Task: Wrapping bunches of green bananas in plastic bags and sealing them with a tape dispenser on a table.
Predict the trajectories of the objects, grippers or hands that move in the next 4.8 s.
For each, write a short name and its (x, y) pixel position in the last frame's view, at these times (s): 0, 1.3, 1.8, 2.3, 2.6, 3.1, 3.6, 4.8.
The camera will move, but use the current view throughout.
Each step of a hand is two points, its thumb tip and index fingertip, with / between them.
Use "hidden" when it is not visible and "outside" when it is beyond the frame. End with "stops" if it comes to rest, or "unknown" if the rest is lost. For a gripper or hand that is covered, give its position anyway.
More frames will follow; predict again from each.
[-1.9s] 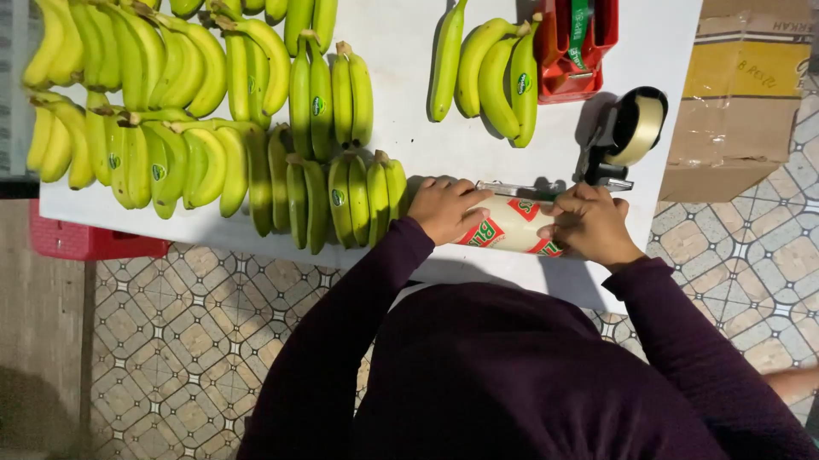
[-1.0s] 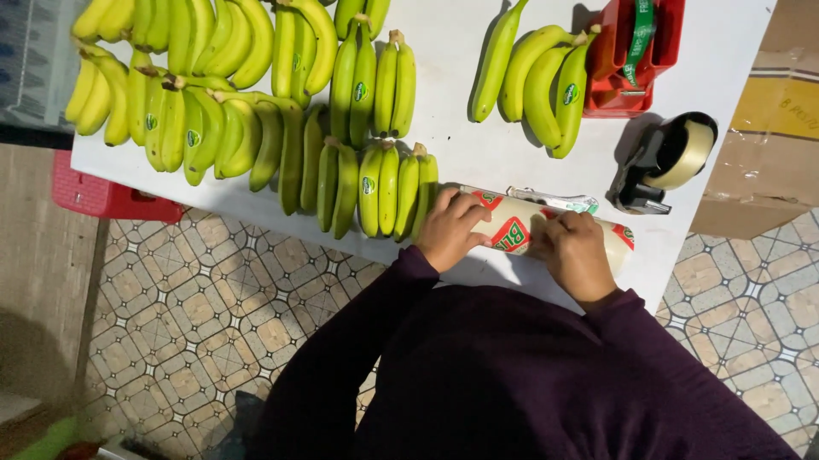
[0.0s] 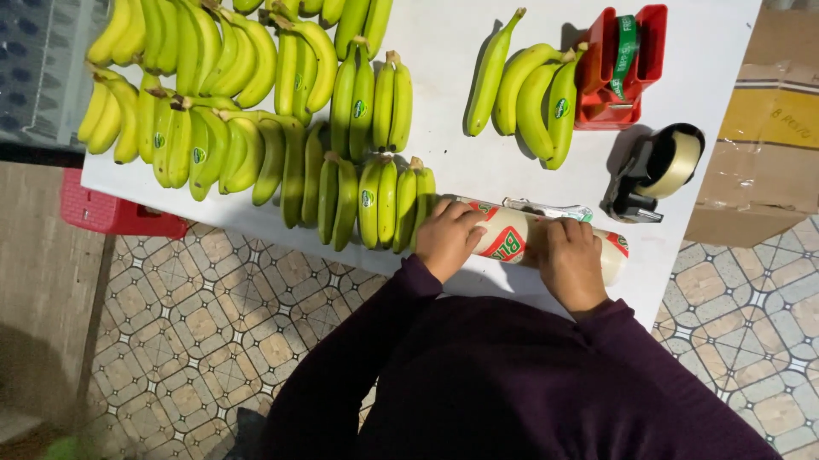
roll of plastic wrap with red logos: (530, 239) (539, 238) (538, 244) (529, 255) (531, 260) (528, 279) (517, 280) (469, 272)
left hand: (482, 233)/(482, 219) (499, 253)/(488, 234) (502, 242)/(511, 244) (544, 271)/(536, 251) (535, 261)/(535, 260) (525, 281)/(522, 280) (518, 284)/(508, 288) (528, 310)/(526, 305)
right hand: (545, 252)/(549, 233) (497, 241)/(496, 238) (541, 242)/(544, 238) (552, 269)/(548, 263) (576, 267)/(569, 265) (589, 288)/(591, 293) (578, 298)/(588, 312) (400, 195)/(439, 170)

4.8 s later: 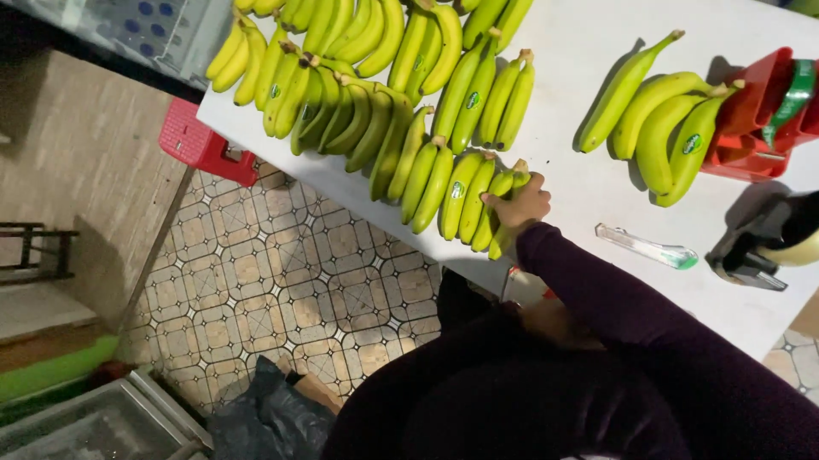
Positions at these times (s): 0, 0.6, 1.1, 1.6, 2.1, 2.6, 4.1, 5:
roll of plastic wrap with red logos: (530, 290) (576, 286) (712, 313) (753, 356) (767, 359) stops
small bunch of green bananas: (499, 211) (548, 188) (618, 282) (612, 323) (601, 311) (609, 303) (611, 303) (606, 320)
left hand: (589, 343)/(585, 339) (619, 336)/(620, 324) (623, 363)/(651, 369) (648, 333)/(660, 334) (604, 264)/(579, 265) (619, 268)/(590, 269) (599, 280)/(599, 280) (617, 289)/(596, 278)
right hand: (485, 197)/(530, 182) (541, 222)/(567, 171) (623, 317)/(608, 255) (609, 320)/(585, 291) (651, 292)/(625, 296) (670, 304)/(666, 304) (753, 355)/(782, 346) (647, 308)/(646, 310)

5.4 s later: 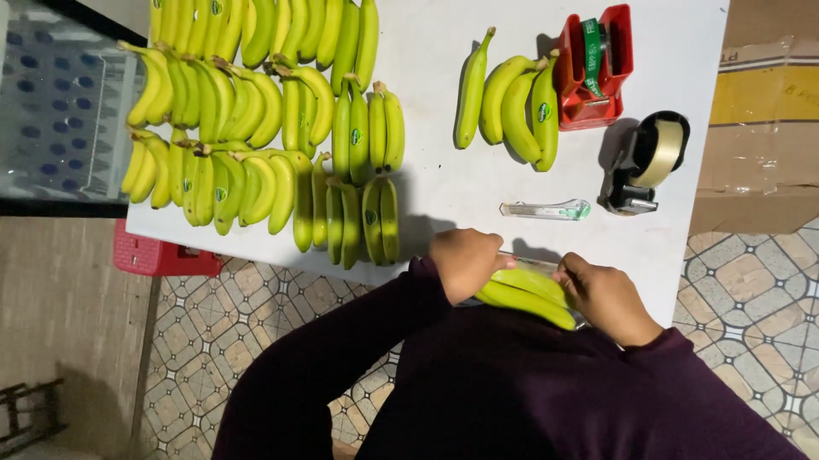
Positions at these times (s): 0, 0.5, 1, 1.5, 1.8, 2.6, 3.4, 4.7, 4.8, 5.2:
small bunch of green bananas: (525, 294) (523, 292) (523, 293) (525, 294) (527, 299) (533, 305) (531, 302) (524, 258) (518, 258) (522, 266)
left hand: (514, 262)/(490, 258) (490, 256)/(469, 265) (495, 256)/(489, 262) (492, 248)/(493, 256) (492, 254)/(493, 259) (501, 267)/(502, 269) (503, 288)/(523, 271) (493, 274)/(459, 269) (499, 271)/(460, 263) (453, 244)/(449, 251)
right hand: (559, 279)/(565, 279) (571, 265)/(564, 273) (560, 263)/(558, 273) (545, 265)/(544, 274) (558, 262)/(549, 268) (556, 291)/(544, 282) (583, 280)/(578, 311) (525, 289)/(509, 269) (528, 291)/(509, 269) (548, 286)/(526, 274)

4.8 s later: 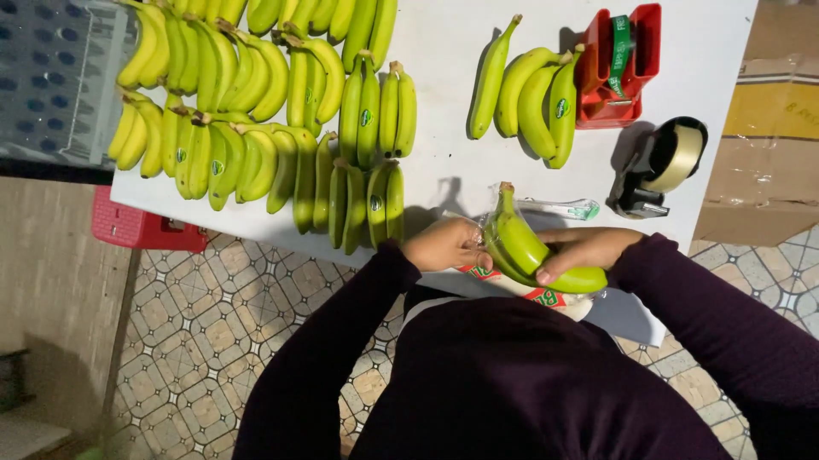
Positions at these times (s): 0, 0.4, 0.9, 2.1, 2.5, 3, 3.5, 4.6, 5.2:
small bunch of green bananas: (529, 253) (531, 262) (545, 275) (528, 257) (531, 224) (532, 196) (534, 177) stops
clear and green utility knife: (557, 208) (557, 208) (557, 208) (617, 197) (657, 208) (653, 222) (606, 251) (580, 247) (569, 237)
left hand: (509, 265)/(469, 254) (463, 235)/(458, 242) (526, 324)/(563, 251) (509, 279)/(537, 227) (511, 248)/(536, 198) (519, 228)/(536, 167) (526, 213)/(532, 150) (522, 205)/(530, 155) (523, 206)/(527, 157)
right hand: (538, 287)/(516, 264) (555, 283)/(531, 270) (535, 262)/(511, 248) (613, 196)/(616, 201) (657, 228)/(639, 179) (652, 254)/(636, 217) (614, 290)/(612, 250) (580, 282)/(580, 254) (579, 269)/(573, 242)

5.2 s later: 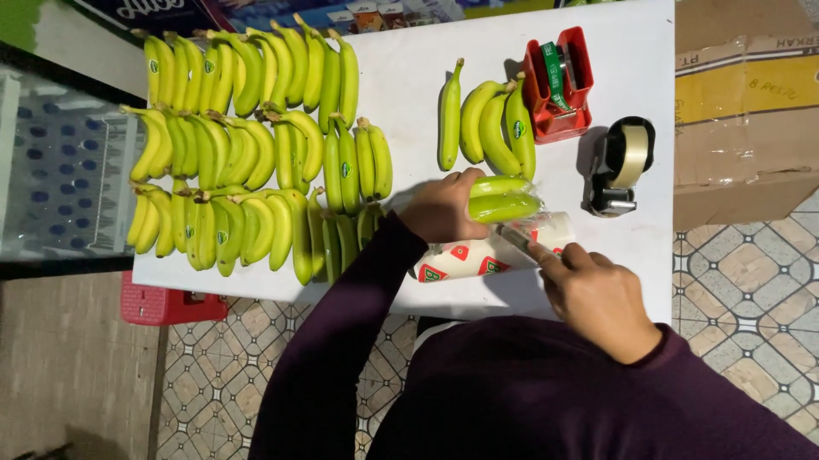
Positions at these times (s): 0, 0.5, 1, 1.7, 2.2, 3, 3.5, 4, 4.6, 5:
small bunch of green bananas: (490, 199) (488, 200) (486, 203) (480, 200) (481, 199) (481, 195) (472, 182) (464, 169) (437, 160) (420, 157)
clear and green utility knife: (526, 248) (531, 242) (522, 245) (621, 231) (570, 248) (488, 255) (547, 256) (487, 260) (462, 280) (456, 279)
left hand: (487, 227)/(480, 183) (483, 231)/(478, 178) (481, 231)/(478, 180) (476, 232)/(469, 182) (478, 230)/(470, 181) (480, 228)/(474, 167) (476, 215)/(458, 160) (474, 210)/(446, 148) (430, 201)/(415, 137) (418, 196)/(400, 129)
right hand: (546, 276)/(535, 252) (552, 274)/(537, 242) (549, 273)/(535, 243) (650, 259)/(638, 228) (594, 269)/(574, 240) (526, 273)/(498, 253) (566, 271)/(554, 253) (501, 268)/(493, 238) (471, 292)/(477, 258) (462, 289)/(470, 258)

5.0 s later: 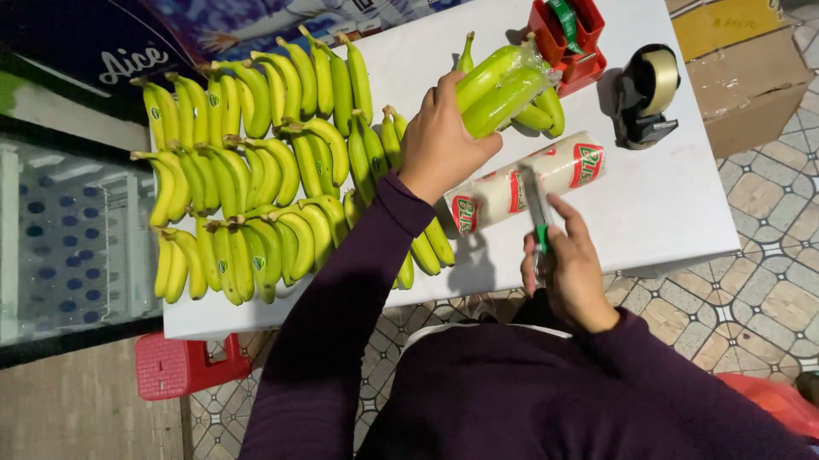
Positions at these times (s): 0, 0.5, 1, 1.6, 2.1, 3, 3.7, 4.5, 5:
small bunch of green bananas: (489, 97) (459, 63) (460, 97) (540, 116) (579, 158) (559, 160) (561, 138) (542, 149) (562, 142)
clear and green utility knife: (539, 220) (497, 201) (619, 192) hidden hidden (667, 135) stops
left hand: (493, 137)/(462, 76) (469, 109)/(429, 46) (466, 93)/(449, 92) (578, 117)/(530, 105) (600, 158)/(547, 82) (561, 185)/(550, 124) (556, 161)/(551, 102) (542, 161)/(535, 116) (553, 170)/(548, 111)
right hand: (550, 227)/(546, 197) (504, 209)/(500, 193) (626, 207)/(632, 184) (564, 138)/(571, 147) (579, 178)/(568, 150) (665, 75)/(668, 67) (708, 50)/(715, 61) (727, 53)/(721, 46) (674, 79)/(679, 88)

